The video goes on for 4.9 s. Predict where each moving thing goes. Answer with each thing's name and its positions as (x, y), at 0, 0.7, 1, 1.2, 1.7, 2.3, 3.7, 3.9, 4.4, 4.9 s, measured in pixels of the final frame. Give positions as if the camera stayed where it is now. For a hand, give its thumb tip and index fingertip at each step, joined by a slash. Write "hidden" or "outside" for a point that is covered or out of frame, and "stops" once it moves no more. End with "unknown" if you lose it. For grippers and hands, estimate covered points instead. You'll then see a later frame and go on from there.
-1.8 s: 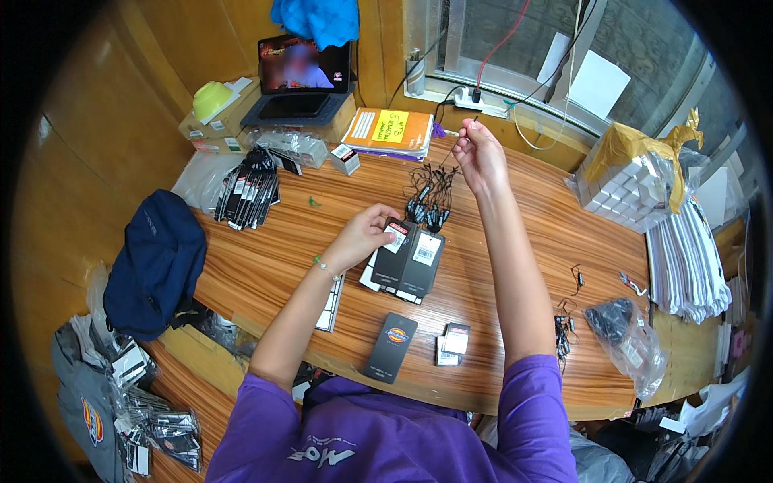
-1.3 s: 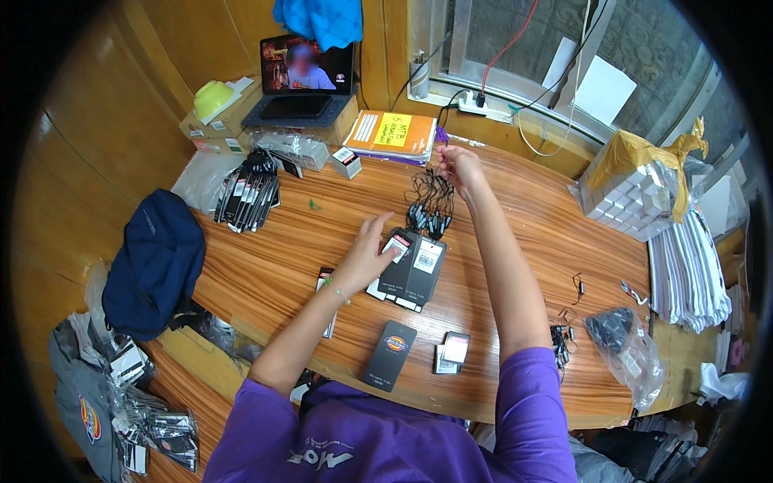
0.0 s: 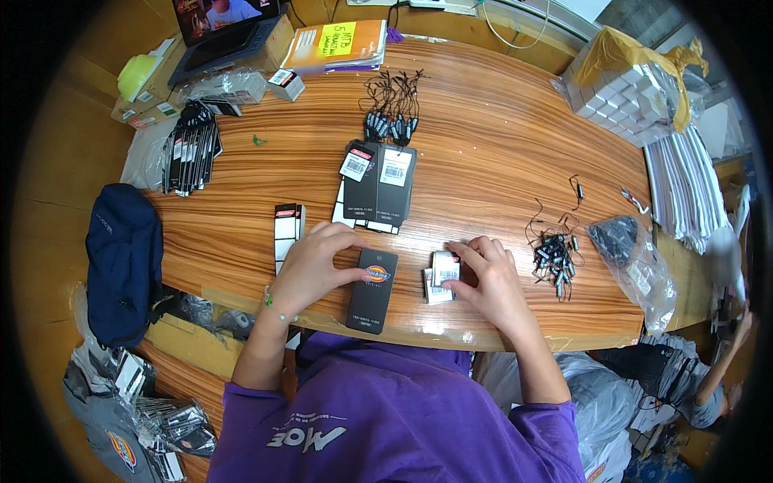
black Dickies hang tag: (372, 290) (396, 302) (395, 292) (401, 292) (445, 290) (458, 236) (405, 142) (406, 140) (411, 137) (413, 136)
small barcode tag: (446, 268) (396, 291) (390, 283) (399, 280) (447, 289) (462, 230) (405, 139) (406, 137) hidden hidden
black cord with plastic seal: hidden hidden hidden (547, 254) (588, 199) (461, 174) hidden hidden (425, 134) (414, 159)
left hand: (366, 279)/(363, 247) (377, 286)/(375, 269) (373, 267)/(374, 247) (383, 273)/(389, 266) (432, 281)/(442, 267) (457, 220)/(463, 209) (392, 144)/(379, 124) (394, 140)/(380, 120) (404, 149)/(399, 133) (398, 151)/(396, 138)
right hand: (450, 284)/(457, 249) (410, 295)/(413, 267) (524, 253)/(528, 244) (546, 255)/(550, 247) (595, 204)/(593, 187) (529, 106)/(525, 96) (424, 153)/(431, 136) (425, 150)/(433, 133) (423, 142)/(436, 126) (417, 146)/(442, 128)

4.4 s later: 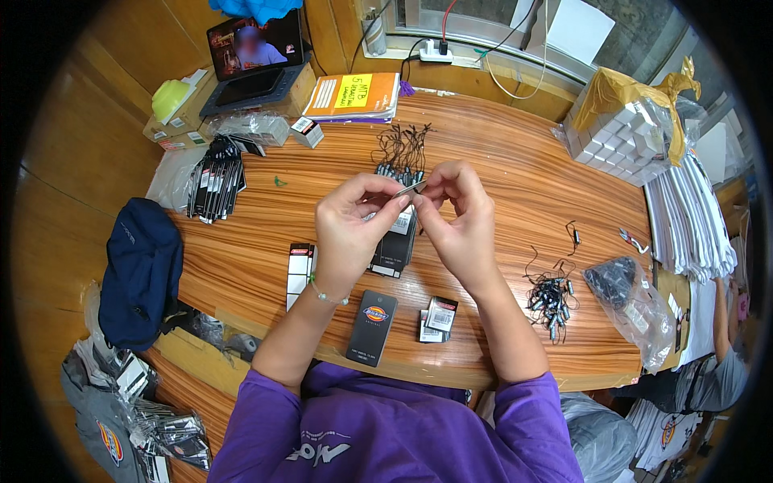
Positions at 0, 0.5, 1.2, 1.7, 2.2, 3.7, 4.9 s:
black Dickies hang tag: (405, 193) (407, 192) (403, 201) (398, 194) (404, 207) (344, 207) (434, 201)
black cord with plastic seal: (419, 190) (410, 211) (408, 218) (391, 219) hidden (448, 249) (429, 189)
long white label tag: (298, 275) (298, 275) (298, 275) (298, 275) (298, 275) (337, 235) (408, 148)
left hand: (402, 202)/(398, 188) (397, 203)/(395, 192) (395, 207)/(395, 196) (394, 203)/(394, 192) (403, 210)/(404, 202) (332, 216)/(327, 199) (409, 192)/(429, 177)
right hand: (418, 197)/(429, 182) (413, 200)/(435, 184) (412, 203)/(427, 198) (407, 201)/(414, 180) (410, 215)/(420, 200) (445, 201)/(450, 178) (434, 175)/(428, 178)

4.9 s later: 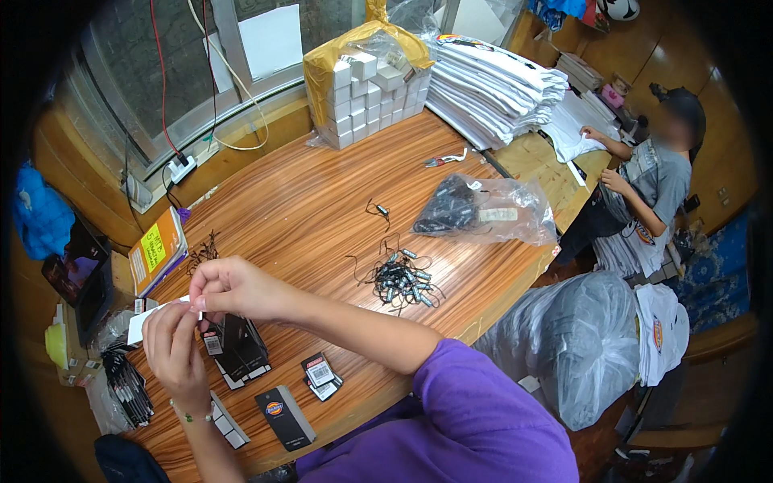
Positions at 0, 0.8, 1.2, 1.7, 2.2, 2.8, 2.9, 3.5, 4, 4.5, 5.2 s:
black Dickies hang tag: (210, 319) (250, 311) (220, 314) (236, 328) (236, 371) (233, 368) (237, 364) (230, 362) (239, 285) (270, 294) (278, 305)
small barcode tag: hidden (242, 306) (220, 312) (234, 325) (236, 364) (232, 364) (234, 360) (226, 357) (259, 321) (280, 299) (284, 313)
black cord with plastic seal: (201, 315) (233, 310) (204, 308) (214, 320) (218, 340) (213, 344) (210, 341) (210, 327) (224, 266) (255, 297) (296, 333)
long white label tag: (147, 321) (221, 334) hidden hidden hidden hidden hidden hidden hidden (245, 294) (259, 308)
left hand: (193, 328)/(190, 310) (247, 323)/(230, 317) (216, 312)/(206, 305) (218, 329)/(210, 323) (221, 348)/(220, 347) (218, 354)/(225, 351) (214, 348)/(219, 349) (203, 329)/(211, 341) (222, 272)/(227, 270) (286, 317)/(278, 316) (301, 350)/(295, 353)
right hand: (194, 304)/(195, 308) (237, 215)/(232, 216) (218, 263)/(211, 252) (225, 314)/(215, 297) (220, 338)/(214, 316) (216, 339)/(209, 320) (214, 331)/(207, 316) (212, 323)/(207, 305) (232, 252)/(231, 244) (252, 217)/(256, 214) (241, 225)/(247, 220)

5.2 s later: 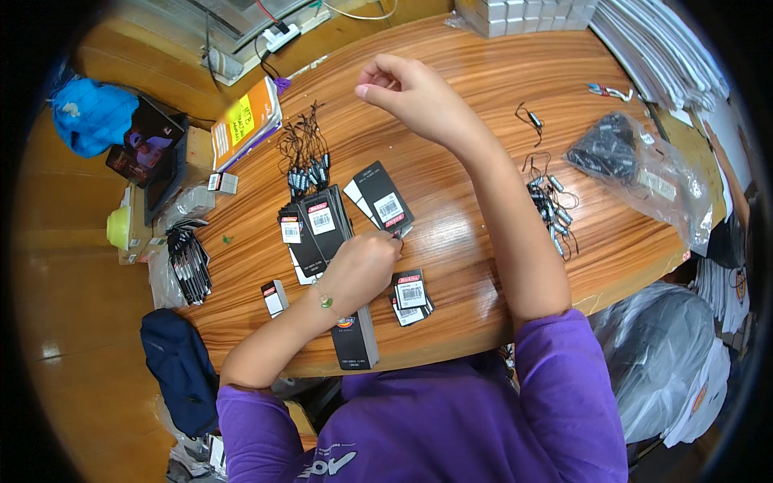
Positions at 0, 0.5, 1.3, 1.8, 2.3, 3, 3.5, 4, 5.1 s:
black Dickies hang tag: (384, 197) (384, 197) (383, 201) (332, 201) (310, 208) (306, 211) (292, 243) (296, 242) (300, 237)
small barcode tag: (389, 209) (389, 209) (388, 211) hidden hidden hidden (285, 232) (285, 227) (290, 225)
black cord with plastic seal: (397, 235) (399, 236) (384, 244) (316, 161) (325, 103) (324, 128) (310, 149) (287, 163) (317, 164)
long white label tag: (359, 197) (357, 196) (357, 198) (344, 203) (312, 216) (303, 208) hidden hidden hidden
left hand: (397, 257)/(388, 258) (398, 258)/(390, 260) (386, 253)/(382, 247) (301, 157)/(297, 143) (319, 194)/(291, 162) (312, 213)/(302, 209) (283, 218)/(279, 206) (291, 215)/(289, 201) (298, 250)/(266, 224)
right hand: (355, 91)/(364, 87) (350, 94)/(362, 91) (341, 100)/(352, 98) (305, 179)/(319, 192) (316, 101)/(290, 147) (319, 103)/(291, 139) (311, 117)/(298, 149) (273, 85)/(272, 109) (293, 124)/(302, 127)

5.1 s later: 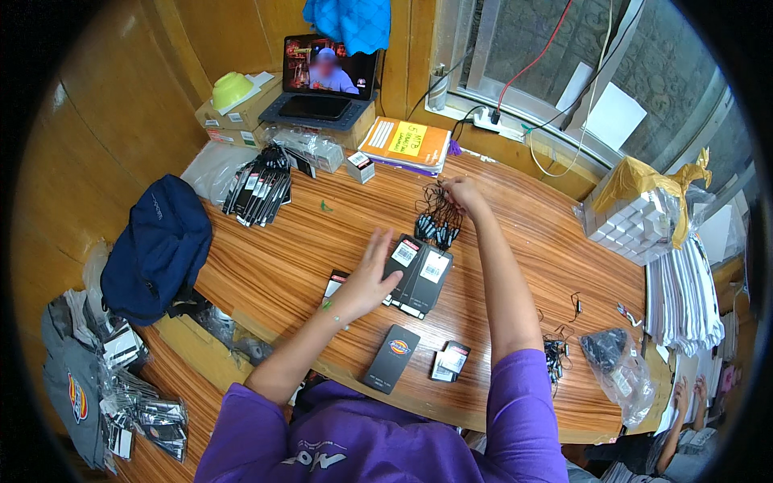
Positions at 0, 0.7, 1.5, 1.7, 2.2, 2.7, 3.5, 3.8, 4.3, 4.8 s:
black Dickies hang tag: (391, 359) (391, 359) (392, 357) (387, 352) (412, 344) (424, 351) (452, 363) (461, 373) (459, 323) (450, 322)
small barcode tag: (454, 356) (455, 356) (457, 356) (452, 368) (414, 336) (431, 347) (457, 361) (471, 374) (461, 319) (457, 317)
black cord with plastic seal: hidden hidden hidden hidden (553, 373) (583, 361) (512, 371) (508, 357) (499, 331) hidden
left hand: (397, 273)/(388, 233) (338, 307)/(338, 262) (394, 357)/(397, 325) (391, 339)/(396, 324) (408, 320)/(418, 308) (427, 330)/(434, 325) (472, 354)/(476, 349) (486, 366)/(490, 360) (459, 309)/(459, 300) (457, 311)/(454, 304)
right hand: (442, 183)/(443, 190) (459, 355)/(470, 335) (458, 353)/(467, 340) (457, 362)/(465, 352) (553, 376)/(553, 377) (579, 362)/(583, 358) (521, 372)/(520, 365) (485, 367)/(488, 343) (497, 337)/(488, 337) (470, 322)/(472, 328)

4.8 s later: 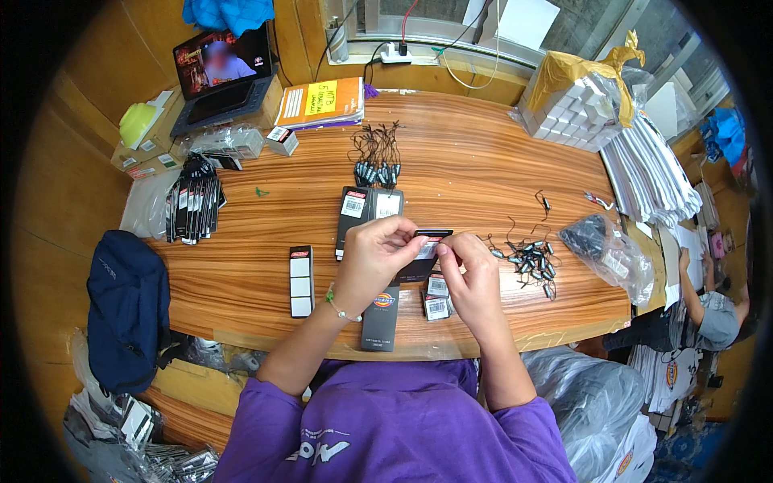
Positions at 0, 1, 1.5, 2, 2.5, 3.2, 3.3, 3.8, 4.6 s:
black Dickies hang tag: (420, 255) (453, 261) (467, 249) (470, 260) (459, 267) (467, 269) (476, 259) (493, 266) (499, 246)
small barcode tag: (425, 246) hidden hidden hidden (467, 261) (471, 265) (473, 264) (485, 256) (503, 245)
black cord with plastic seal: hidden hidden (470, 275) (469, 283) (467, 284) (464, 286) (466, 285) (481, 287) (527, 244)
left hand: (423, 241)/(417, 235) (451, 268)/(447, 259) (464, 261)/(462, 246) (467, 263)/(467, 252) (468, 249)/(468, 241) (475, 257)/(476, 250) (477, 258)/(478, 251) (483, 274)/(490, 263) (357, 270)/(352, 256)
right hand: (440, 248)/(445, 253) (460, 268)/(467, 273) (473, 257)/(480, 261) (478, 258)/(484, 263) (486, 259)/(492, 261) (486, 258)/(489, 263) (485, 259)/(491, 262) (498, 265)/(496, 266) (551, 239)/(555, 224)

